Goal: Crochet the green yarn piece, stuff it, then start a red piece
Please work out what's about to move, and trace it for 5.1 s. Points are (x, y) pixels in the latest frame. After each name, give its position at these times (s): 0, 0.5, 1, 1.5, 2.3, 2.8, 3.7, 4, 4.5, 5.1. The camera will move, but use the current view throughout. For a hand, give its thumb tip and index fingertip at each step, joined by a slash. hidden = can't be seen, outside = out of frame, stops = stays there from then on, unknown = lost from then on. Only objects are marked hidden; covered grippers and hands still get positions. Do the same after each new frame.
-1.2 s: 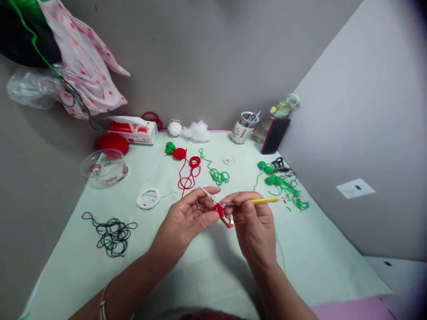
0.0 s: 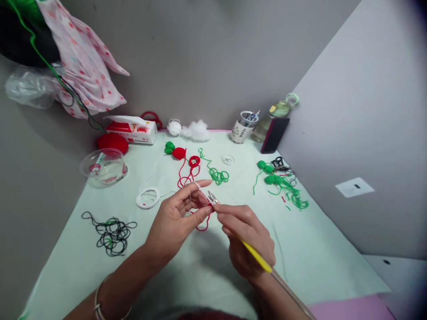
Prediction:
yellow-handled crochet hook: (257, 256) (274, 230) (249, 239) (258, 209) (271, 218) (269, 207) (262, 250) (268, 227) (256, 197) (260, 216)
left hand: (215, 205)/(211, 182) (213, 207)/(215, 187) (219, 208)/(217, 187) (220, 209)/(218, 188) (214, 206)/(215, 189) (217, 207)/(214, 185) (218, 208)/(214, 184) (213, 205)/(215, 187) stops
right hand: (224, 226)/(214, 218) (238, 217)/(228, 211) (222, 217)/(214, 209) (233, 204)/(224, 202) (243, 213)/(231, 209) (245, 205)/(233, 203) (228, 224)/(216, 215) (234, 214)/(223, 208) (242, 198)/(231, 200) (232, 207)/(223, 201)

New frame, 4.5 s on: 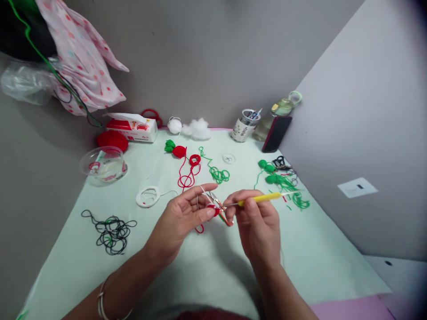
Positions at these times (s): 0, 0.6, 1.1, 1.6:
yellow-handled crochet hook: (260, 198) (265, 218) (255, 198) (273, 214)
right hand: (246, 199)/(234, 200) (235, 208)/(226, 202) (241, 198)/(231, 198) (246, 209)/(234, 207)

